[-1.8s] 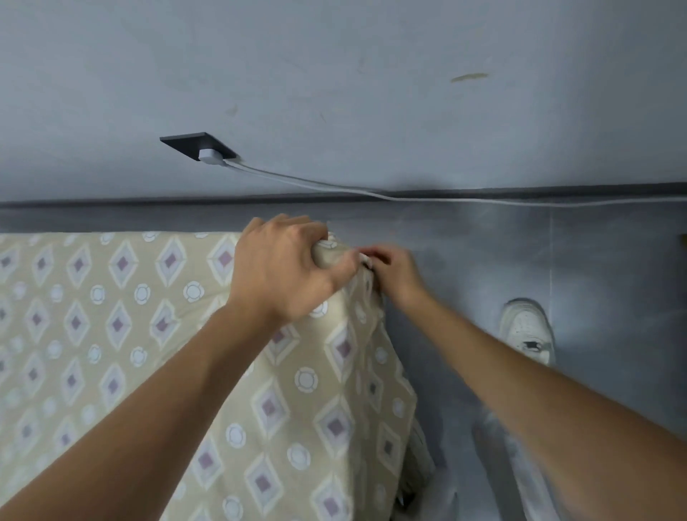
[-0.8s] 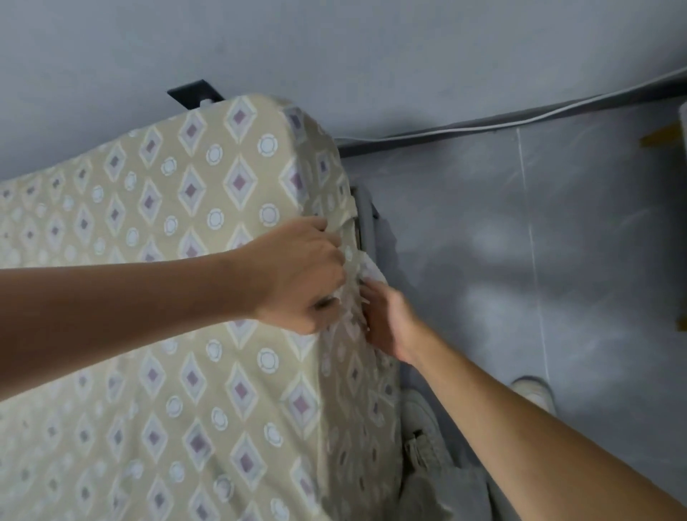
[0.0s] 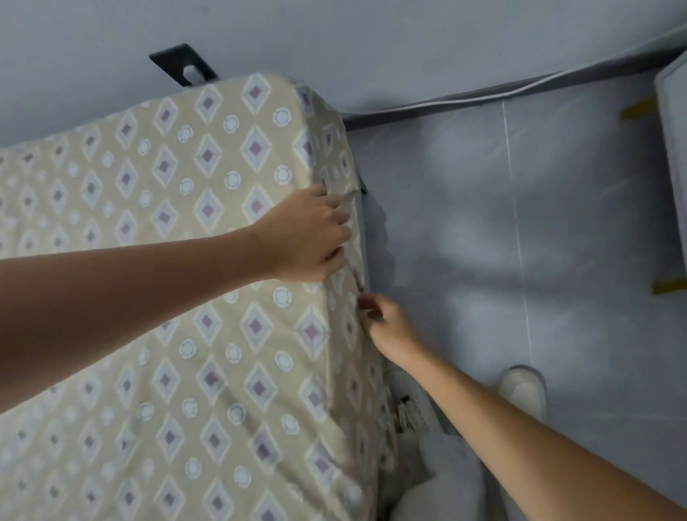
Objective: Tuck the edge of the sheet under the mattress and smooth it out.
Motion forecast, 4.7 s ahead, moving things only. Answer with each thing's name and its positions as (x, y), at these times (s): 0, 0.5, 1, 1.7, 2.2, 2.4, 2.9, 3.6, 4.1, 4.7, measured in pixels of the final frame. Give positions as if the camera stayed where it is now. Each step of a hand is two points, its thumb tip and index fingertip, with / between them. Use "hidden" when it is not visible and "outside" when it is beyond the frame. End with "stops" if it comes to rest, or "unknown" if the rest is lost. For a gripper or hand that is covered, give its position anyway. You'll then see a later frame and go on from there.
beige diamond-patterned bed sheet: (199, 312) (206, 362) (173, 368) (200, 408) outside outside outside outside outside outside
left hand: (341, 242)/(318, 244) (362, 421)/(327, 416) (331, 481)/(296, 463) (363, 438)/(340, 419) outside outside outside outside outside outside
right hand: (356, 309)/(351, 300) (375, 397)/(364, 382) (343, 391)/(312, 414) (383, 468)/(369, 456) outside outside outside outside outside outside

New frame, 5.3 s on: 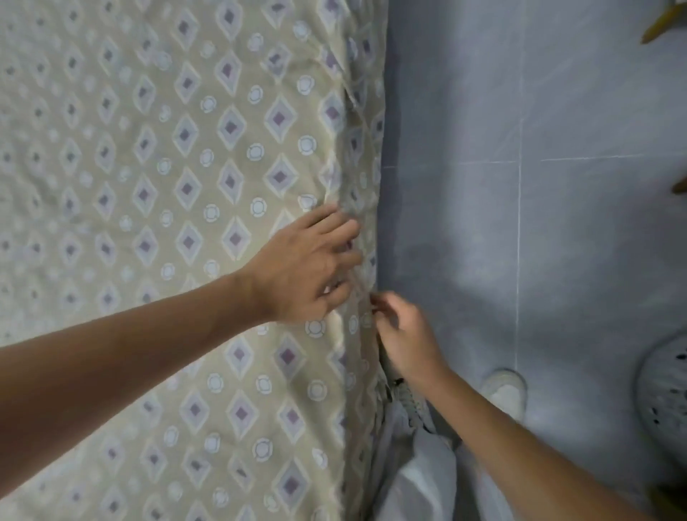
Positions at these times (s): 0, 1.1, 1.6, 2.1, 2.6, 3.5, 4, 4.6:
beige diamond-patterned bed sheet: (188, 236) (151, 353) outside outside outside outside outside outside
left hand: (349, 281)/(346, 263) (212, 346)/(176, 327) outside outside outside unknown
right hand: (374, 310)/(364, 297) (256, 286)/(215, 249) (279, 520)/outside outside outside outside outside outside

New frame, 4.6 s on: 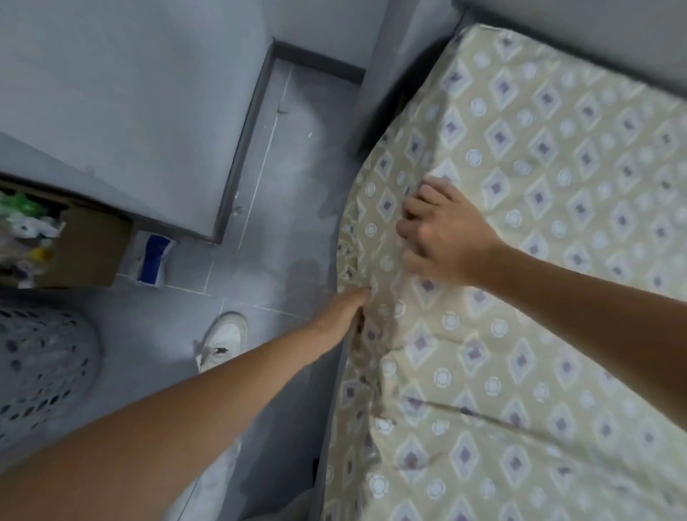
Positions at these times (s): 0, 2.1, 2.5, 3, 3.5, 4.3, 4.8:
beige diamond-patterned bed sheet: (515, 301) (520, 166) (527, 175) (509, 181) (539, 152) (524, 179) (582, 186)
left hand: (372, 291)/(380, 301) (403, 172)/(415, 189) (377, 169)/(385, 182) (380, 148)/(393, 159) (425, 79)/(424, 97) (403, 157)/(399, 164) (427, 160)/(416, 136)
right hand: (407, 243)/(415, 238) (418, 213)/(444, 205) (392, 201)/(393, 203) (414, 138)/(438, 133) (426, 133)/(454, 121) (420, 139)/(444, 142) (459, 131)/(459, 106)

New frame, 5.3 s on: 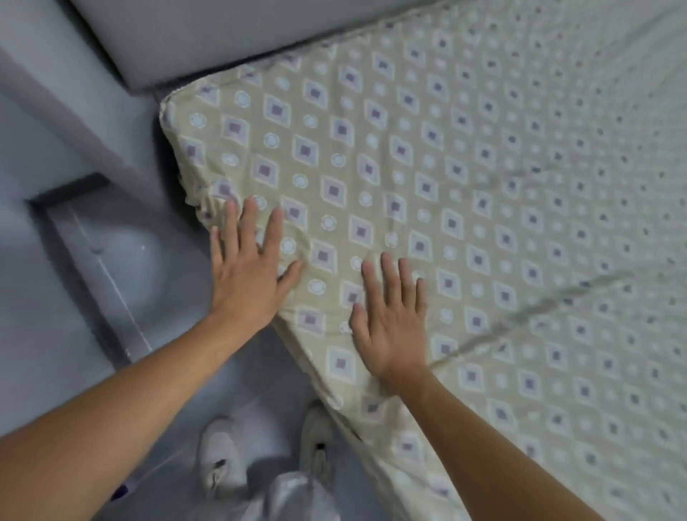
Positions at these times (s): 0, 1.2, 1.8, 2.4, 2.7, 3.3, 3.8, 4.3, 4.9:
beige diamond-patterned bed sheet: (462, 226) (644, 489) outside outside outside outside outside outside outside
left hand: (296, 258)/(270, 210) outside outside outside outside outside outside outside outside
right hand: (361, 302)/(372, 262) outside outside outside outside outside outside outside outside

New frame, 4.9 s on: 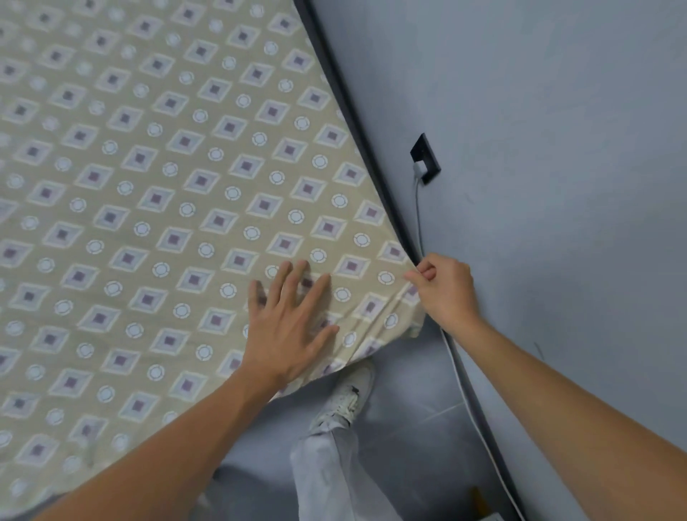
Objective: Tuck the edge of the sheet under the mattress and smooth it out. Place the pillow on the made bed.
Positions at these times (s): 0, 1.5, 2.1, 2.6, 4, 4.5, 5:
beige diamond-patterned bed sheet: (177, 215) outside outside stops
left hand: (334, 321)/(321, 274) (39, 413)/outside outside unknown
right hand: (407, 273)/(420, 281) (49, 403)/(21, 359) outside unknown

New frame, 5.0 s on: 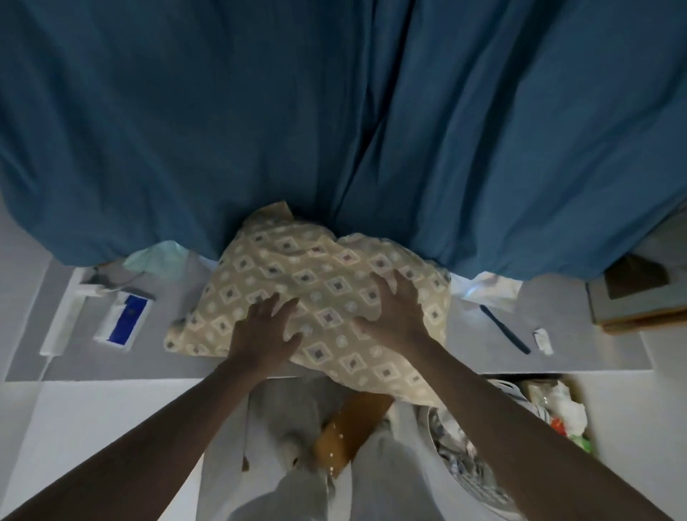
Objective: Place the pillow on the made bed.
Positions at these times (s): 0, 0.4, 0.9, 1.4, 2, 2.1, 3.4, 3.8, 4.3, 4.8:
beige diamond-patterned pillow: (322, 306) (328, 304) (340, 324) outside hidden hidden outside outside outside outside
left hand: (302, 331)/(296, 297) (297, 315)/(292, 288) (296, 317)/(294, 312) outside unknown
right hand: (349, 315)/(373, 271) (368, 294)/(379, 273) (435, 320)/(426, 293) outside unknown

